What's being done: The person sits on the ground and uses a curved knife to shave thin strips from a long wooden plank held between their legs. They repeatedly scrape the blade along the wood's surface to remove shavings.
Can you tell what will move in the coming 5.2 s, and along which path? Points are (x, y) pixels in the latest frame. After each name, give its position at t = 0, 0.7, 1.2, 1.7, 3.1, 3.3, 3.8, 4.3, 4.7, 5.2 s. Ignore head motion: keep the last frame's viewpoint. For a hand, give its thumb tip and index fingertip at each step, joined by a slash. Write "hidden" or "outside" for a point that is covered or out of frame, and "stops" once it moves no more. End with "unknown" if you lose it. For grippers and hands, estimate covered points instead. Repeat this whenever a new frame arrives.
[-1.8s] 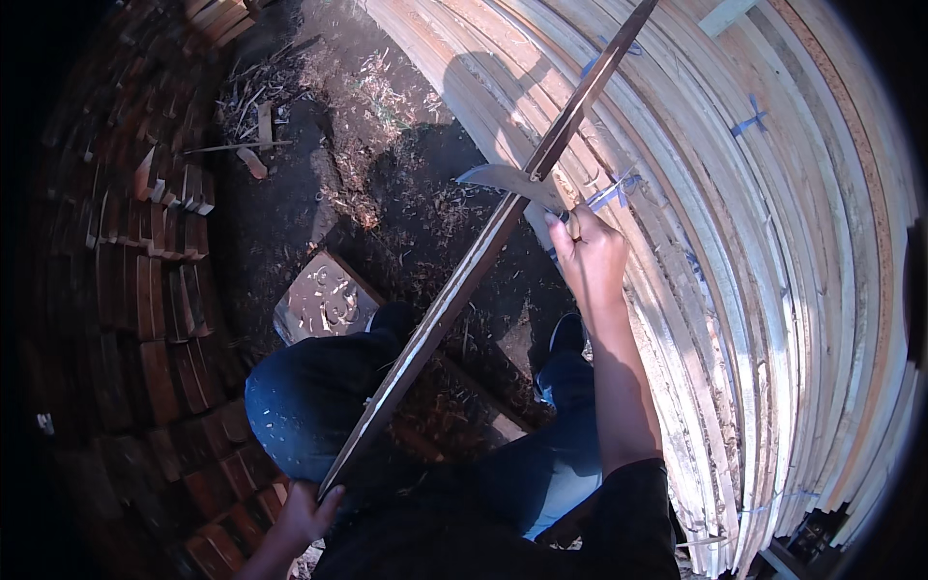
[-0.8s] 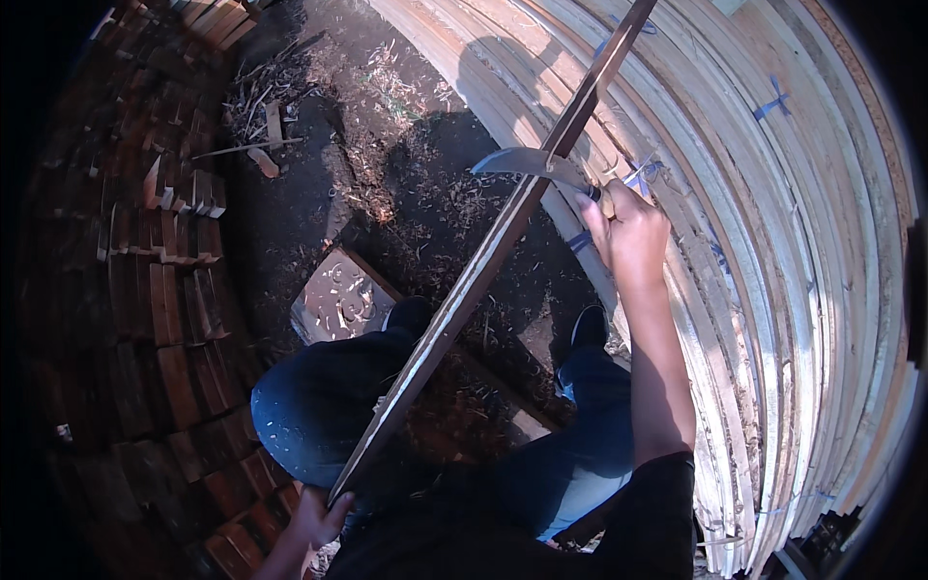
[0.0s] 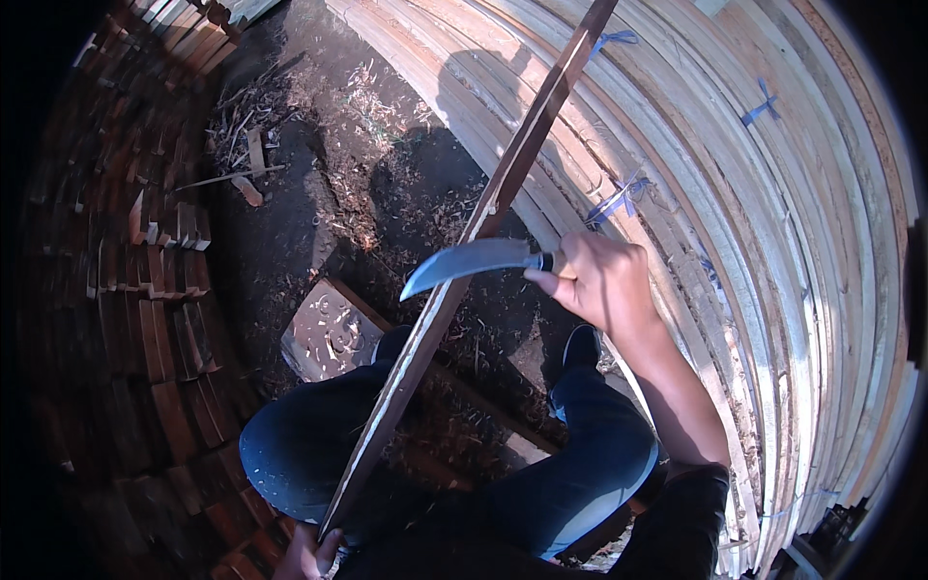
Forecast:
curved knife: (493, 255) (478, 249) (420, 420) (461, 342) (484, 312) (434, 408) (427, 373) (482, 296) (499, 288) (476, 290)
long dark wooden plank: (476, 236) (472, 242) (474, 266) (484, 282) (480, 295) (482, 285) (467, 286) (467, 295) (476, 289) (461, 277)
left hand: (337, 531)/(331, 498) (330, 547)/(335, 556) (353, 558)/(353, 561) (351, 561)/(351, 563) (352, 558)/(353, 559) (354, 557)/(354, 557) (353, 556)/(351, 553) (352, 556)/(350, 556) (354, 554)/(351, 554) (353, 550)/(350, 548)
right hand: (541, 254)/(589, 249) (531, 313)/(544, 273) (469, 432)/(464, 412) (504, 377)/(517, 353) (522, 355)/(552, 344) (498, 393)/(523, 371) (477, 399)/(482, 373) (521, 340)/(546, 329) (534, 329)/(559, 324) (507, 356)/(534, 347)

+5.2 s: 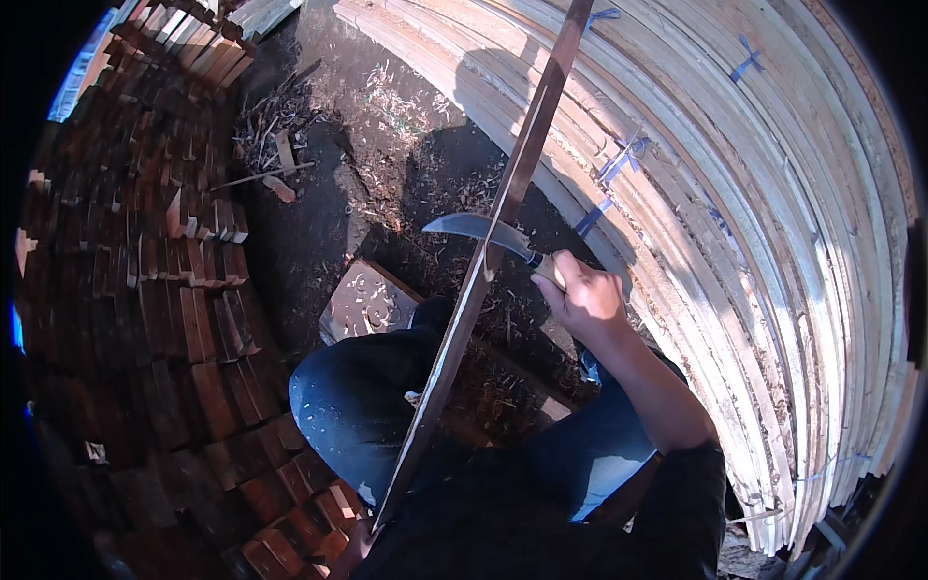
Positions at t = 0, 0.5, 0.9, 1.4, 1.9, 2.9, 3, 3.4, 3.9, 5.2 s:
curved knife: (499, 233) (467, 294) (451, 312) (437, 353) (446, 342) (431, 373) (432, 395) (455, 395) (440, 428) (434, 428)
long dark wooden plank: (490, 249) (487, 250) (480, 258) (465, 255) (463, 282) (476, 290) (502, 287) (524, 297) (518, 310) (515, 312)
left hand: (388, 521)/(385, 521) (389, 521)/(385, 519) (387, 522)/(382, 520) (374, 542)/(359, 527) (402, 437)/(372, 413) (418, 462)/(402, 450) (415, 475)/(399, 463) (423, 476)/(408, 475) (426, 473)/(413, 472) (418, 491)/(414, 475)
right hand: (530, 292)/(554, 282) (534, 280)/(559, 268) (506, 328)/(523, 309) (487, 360)/(490, 333) (491, 352)/(500, 335) (472, 402)/(478, 379) (468, 418)/(474, 396) (483, 424)/(502, 414) (466, 445)/(489, 439) (461, 449)/(485, 442)

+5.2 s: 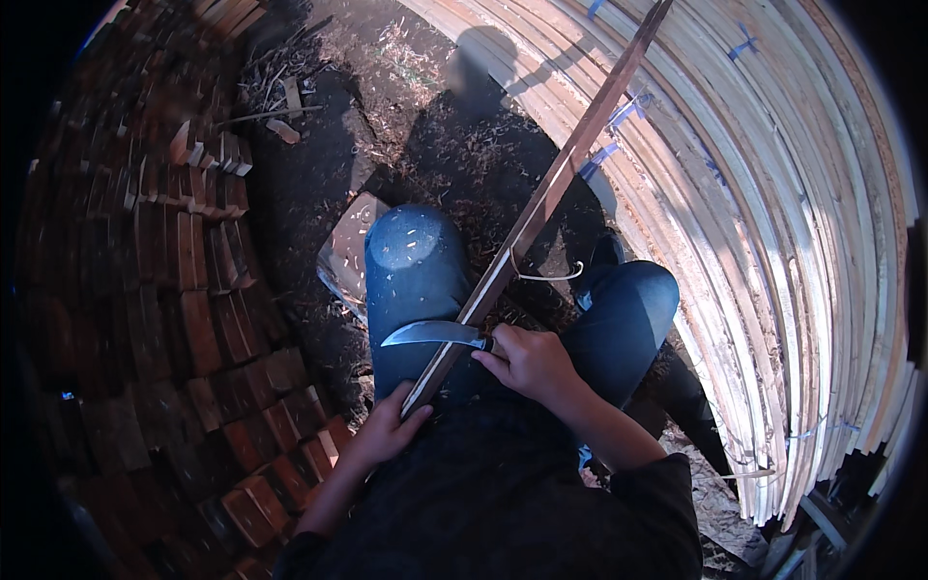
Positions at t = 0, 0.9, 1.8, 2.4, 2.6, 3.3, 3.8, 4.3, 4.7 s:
curved knife: (451, 332) (483, 306) (471, 310) (492, 274) (458, 315) (471, 298) (512, 207) (510, 228) (504, 221)
long dark wooden plank: (534, 217) (521, 219) (512, 224) (506, 224) (505, 225) (499, 223) (490, 233) (497, 226) (497, 213)
left hand: (430, 410)/(424, 393) (429, 407)/(422, 391) (431, 405)/(420, 390) (428, 405)/(416, 390) (426, 406)/(413, 390) (423, 407)/(412, 392) (427, 408)/(415, 391) (419, 424)/(402, 395) (491, 297)/(474, 271)
right hand: (479, 355)/(505, 347) (511, 318)/(539, 320) (509, 306)/(540, 307) (506, 301)/(534, 303) (484, 327)/(514, 323) (494, 307)/(525, 307) (524, 245)/(551, 258) (521, 262)/(539, 278) (520, 261)/(537, 276)

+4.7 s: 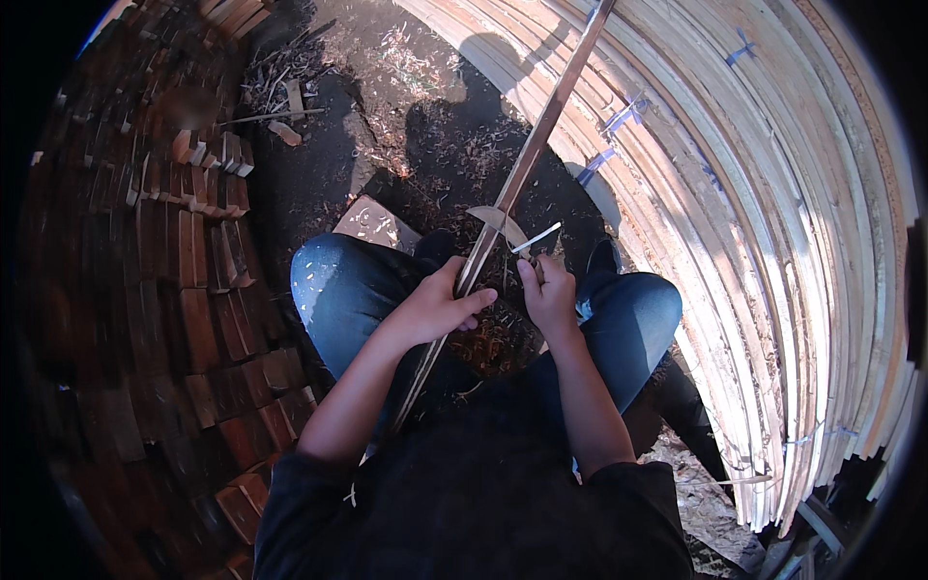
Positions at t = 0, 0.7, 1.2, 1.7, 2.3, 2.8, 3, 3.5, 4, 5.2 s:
curved knife: (505, 225) (502, 231) (482, 273) (479, 277) (477, 268) (487, 266) (473, 285) (500, 245) (499, 236) (478, 255)
left hand: (490, 298)/(473, 273) (484, 321)/(481, 305) (483, 315)/(474, 299) (485, 325)/(475, 304) (477, 308)/(474, 287) (481, 309)/(481, 291) (481, 307)/(480, 291) (479, 314)/(483, 298) stops
right hand: (519, 265)/(536, 280) (520, 265)/(544, 276) (503, 287)/(533, 289) (498, 301)/(528, 305) (497, 284)/(526, 280) (503, 285)/(532, 283) (498, 298)/(526, 302) (520, 273)/(546, 277) (515, 269)/(545, 277) (500, 275)/(532, 278)

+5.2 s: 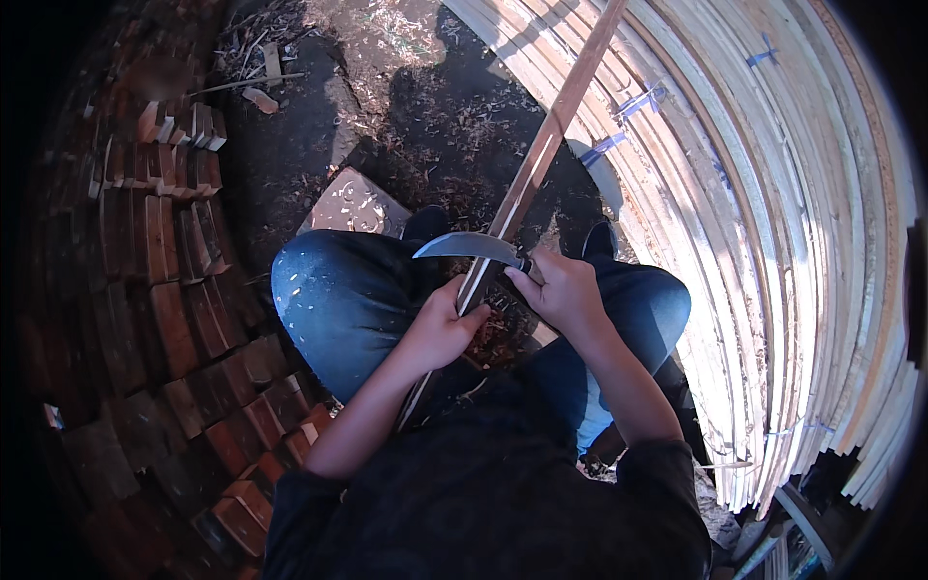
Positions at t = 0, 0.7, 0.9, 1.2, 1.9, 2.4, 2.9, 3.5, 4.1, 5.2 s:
curved knife: (486, 246) (493, 258) (535, 191) (530, 224) (522, 219) (491, 247) (540, 189) (601, 169) (551, 201) (537, 208)
long dark wooden plank: (509, 216) (515, 214) (507, 221) (516, 213) (526, 205) (520, 211) (522, 207) (522, 206) (519, 214) (517, 216)
left hand: (487, 307)/(486, 295) (489, 307)/(487, 293) (487, 309)/(486, 296) (494, 317)/(492, 299) (503, 320)/(496, 294) (500, 325)/(495, 297) stops
right hand: (511, 270)/(545, 273) (518, 268)/(549, 272) (554, 219)/(581, 227) (550, 251)/(570, 253) (543, 239)/(569, 250) (518, 269)/(551, 266) (549, 226)/(557, 259) (603, 208)/(615, 222) (564, 236)/(586, 251) (548, 243)/(570, 257)

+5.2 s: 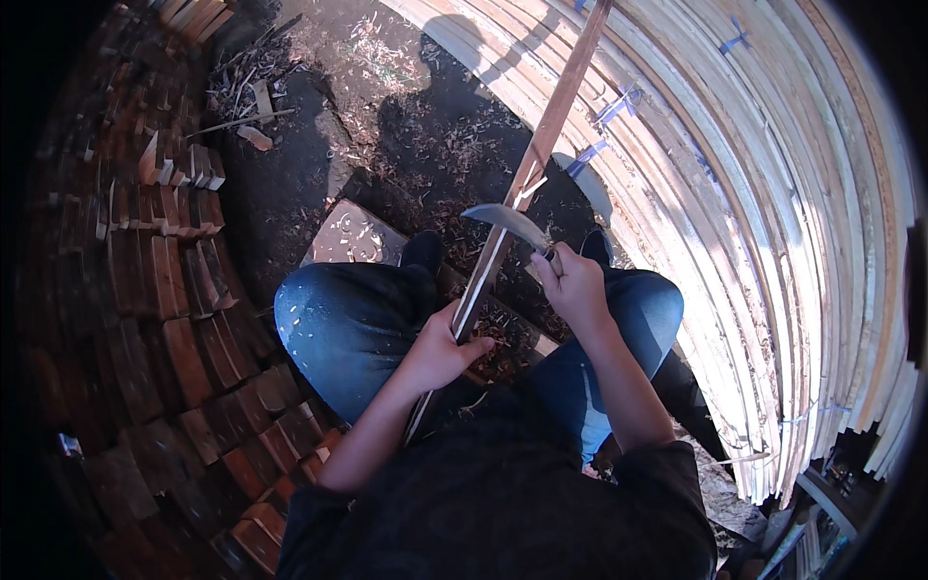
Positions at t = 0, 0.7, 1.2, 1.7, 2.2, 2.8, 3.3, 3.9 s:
curved knife: (521, 225) (540, 189) (536, 179) (552, 178) (536, 192) (548, 154) (547, 143) (538, 150)
long dark wooden plank: (500, 235) (497, 236) (504, 218) (517, 202) (515, 205) (514, 198) (517, 192) (523, 181)
right hand: (534, 257)/(557, 269) (557, 219)/(580, 233) (553, 211)/(580, 226) (561, 214)/(585, 218) (558, 217)/(585, 222) (568, 180)/(595, 185) (564, 174)/(590, 180) (557, 183)/(572, 216)

